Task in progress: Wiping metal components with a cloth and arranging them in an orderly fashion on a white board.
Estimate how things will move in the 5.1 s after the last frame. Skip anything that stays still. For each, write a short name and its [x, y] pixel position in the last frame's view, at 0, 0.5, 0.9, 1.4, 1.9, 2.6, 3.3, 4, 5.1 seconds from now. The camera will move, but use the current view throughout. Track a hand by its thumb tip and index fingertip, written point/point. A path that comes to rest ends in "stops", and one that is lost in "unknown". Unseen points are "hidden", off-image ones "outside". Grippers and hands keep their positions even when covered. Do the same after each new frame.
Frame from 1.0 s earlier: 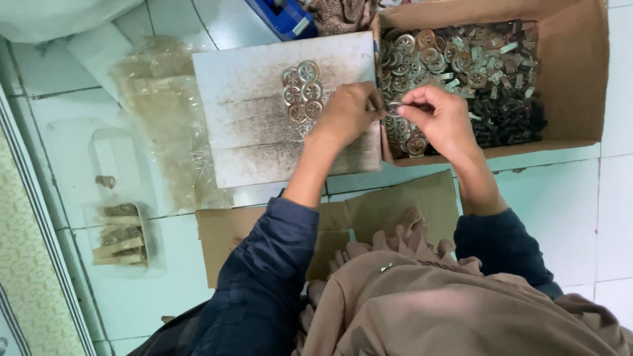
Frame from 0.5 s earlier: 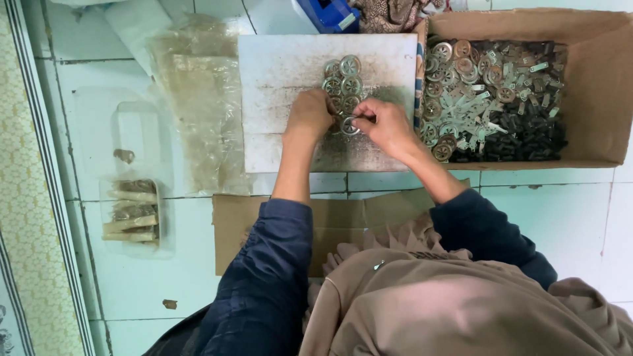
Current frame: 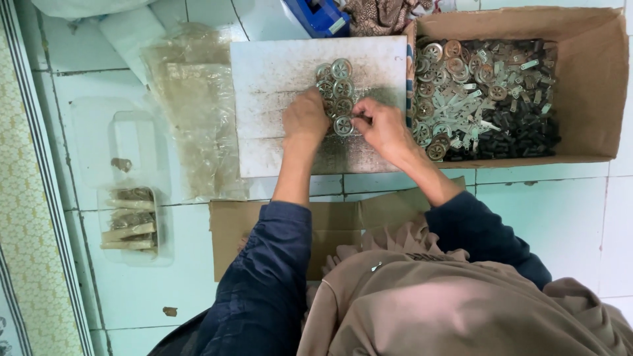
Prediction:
silver spoked metal disc: hidden hidden hidden hidden hidden [455, 131] [451, 136] [451, 129] [439, 83]
left hand: [318, 113]/[317, 109] [434, 124]/[432, 134] [417, 140]/[419, 146] [439, 134]/[445, 123] [430, 135]/[429, 134] [428, 137]/[429, 135] [425, 133]/[424, 132] [435, 130]/[430, 129] [367, 106]/[367, 101]
right hand: [350, 124]/[350, 114] [455, 138]/[446, 122] [447, 147]/[439, 131] [457, 137]/[457, 133] [441, 144]/[448, 131] [457, 131]/[459, 126] [455, 135]/[450, 129] [439, 142]/[449, 124] [444, 86]/[448, 76]

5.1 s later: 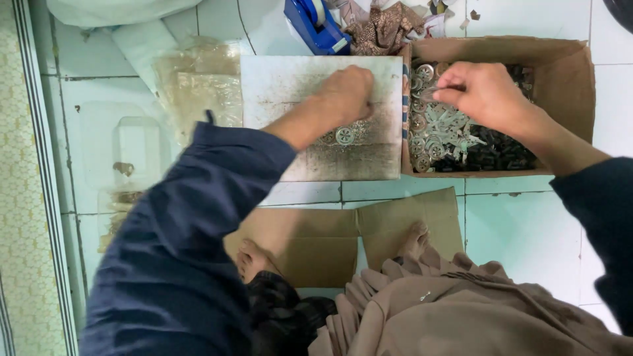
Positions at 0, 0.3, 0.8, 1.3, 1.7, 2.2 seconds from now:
silver spoked metal disc: [431, 93] [359, 140] [342, 148] [337, 150] hidden hidden
rusty spoked metal disc: [367, 110] [318, 155] [325, 149] [318, 150] hidden hidden
left hand: [366, 113]/[366, 108] [317, 149]/[316, 147] [324, 146]/[315, 137] [253, 134]/[245, 130] [198, 193]/[186, 189] [187, 185]/[180, 184]
right hand: [435, 97]/[438, 88] [362, 143]/[366, 138] [345, 147]/[357, 142] [280, 129]/[285, 122] [218, 156]/[209, 151] [181, 178]/[179, 175]

